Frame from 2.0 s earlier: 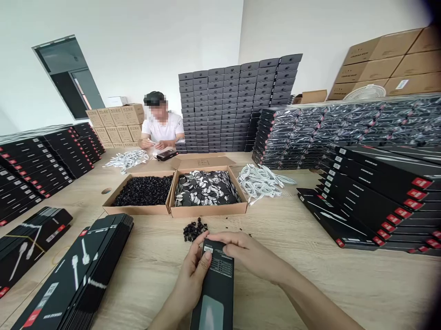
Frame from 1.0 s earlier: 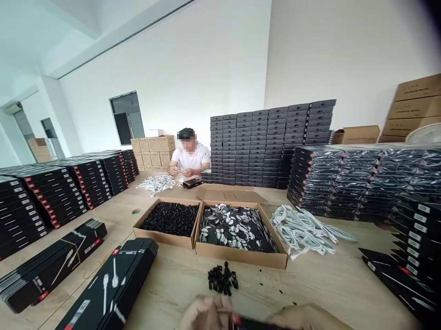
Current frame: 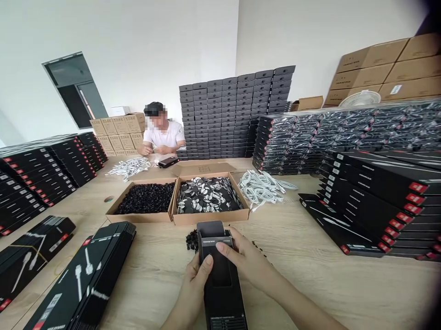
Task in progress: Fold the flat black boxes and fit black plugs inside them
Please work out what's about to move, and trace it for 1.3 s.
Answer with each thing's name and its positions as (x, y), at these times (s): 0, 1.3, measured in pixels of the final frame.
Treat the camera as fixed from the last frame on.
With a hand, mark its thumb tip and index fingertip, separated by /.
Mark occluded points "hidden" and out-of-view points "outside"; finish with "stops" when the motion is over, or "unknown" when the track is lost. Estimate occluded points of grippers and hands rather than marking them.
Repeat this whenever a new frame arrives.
black cable packaging box: (220, 277) (226, 293)
left hand: (211, 253)/(218, 242) (221, 292)/(225, 256)
right hand: (217, 241)/(213, 228) (225, 252)/(228, 256)

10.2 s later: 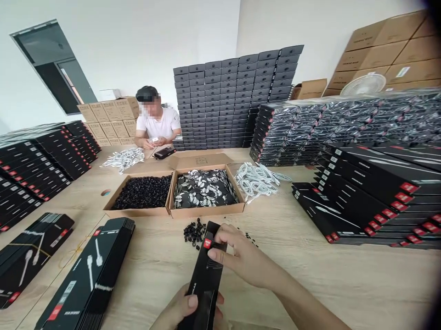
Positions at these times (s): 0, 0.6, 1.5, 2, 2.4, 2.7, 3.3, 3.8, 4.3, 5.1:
black cable packaging box: (205, 280) (216, 272) (219, 282) (229, 289) (230, 301) (230, 307) (231, 310) (232, 312) (230, 314) (224, 310)
left hand: (196, 296)/(217, 293) (213, 268)/(211, 268) (215, 272)/(212, 255) (216, 266)/(212, 247) (213, 272)/(215, 269) (212, 271)/(216, 276) (215, 275)/(219, 276) (215, 277)/(209, 273) (213, 278)/(207, 268) (206, 273)/(210, 268)
right hand: (209, 250)/(212, 253) (224, 238)/(224, 222) (231, 251)/(228, 231) (232, 250)/(225, 246) (235, 267)/(233, 282) (242, 256)/(230, 259) (223, 250)/(220, 269) (224, 267)/(213, 265) (225, 272)/(211, 265) (222, 286)/(215, 269)

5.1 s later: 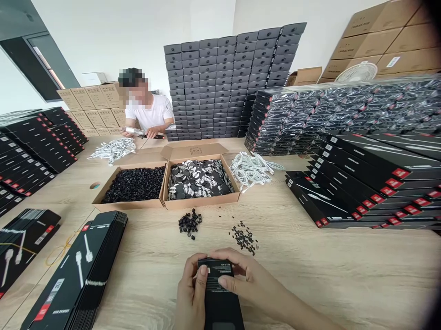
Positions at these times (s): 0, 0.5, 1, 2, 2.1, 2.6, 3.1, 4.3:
black cable packaging box: (221, 298) (201, 258) (226, 302) (220, 293) (219, 292) (188, 289) (198, 280) (213, 284)
small black plug: hidden hidden hidden hidden hidden (196, 219) (212, 234) hidden
left hand: (203, 263)/(207, 257) (164, 246)/(160, 249) (210, 293)/(232, 295) (209, 273)/(219, 262) (207, 271)/(216, 259) (179, 264)/(191, 256) (191, 264)/(195, 247) (216, 295)/(211, 251)
right hand: (219, 275)/(212, 259) (225, 259)/(217, 235) (223, 287)/(211, 240) (225, 257)/(220, 261) (229, 254)/(225, 260) (202, 222)/(197, 224) (213, 234)/(212, 234) (219, 248)/(231, 244)

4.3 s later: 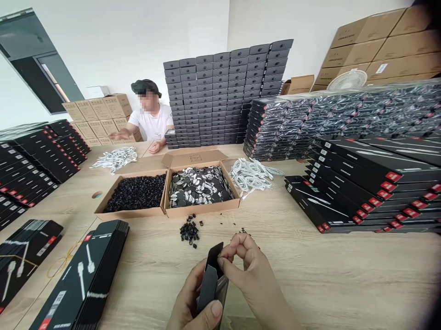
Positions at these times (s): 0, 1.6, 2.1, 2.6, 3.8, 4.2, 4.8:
black cable packaging box: (212, 289) (317, 193) (313, 196) stops
black cable packaging box: (76, 273) (76, 273) (76, 273) (211, 283) (196, 266) (220, 279) (225, 294)
right hand: (219, 254)/(231, 250) (322, 210)/(332, 202) (262, 240)/(253, 231) (212, 256)/(217, 262) (212, 294)/(206, 259) (230, 258)/(221, 244) (235, 269)/(226, 252)

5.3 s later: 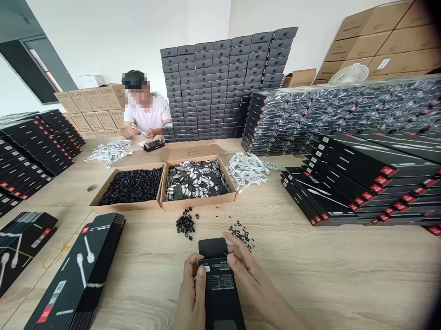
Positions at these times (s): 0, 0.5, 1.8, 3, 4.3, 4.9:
black cable packaging box: (220, 290) (225, 295) (216, 303) (191, 284) (210, 287) (209, 284)
small black plug: hidden hidden hidden (192, 227) (208, 247) (207, 246)
left hand: (201, 264)/(204, 257) (208, 267)/(210, 260) (201, 271)/(199, 262) (184, 274)/(192, 268) (212, 275)/(214, 261) (214, 273)/(216, 258)
right hand: (230, 250)/(221, 241) (219, 237)/(219, 262) (211, 269)/(211, 266) (194, 233)/(191, 237) (210, 247)/(208, 253) (212, 248)/(207, 252)

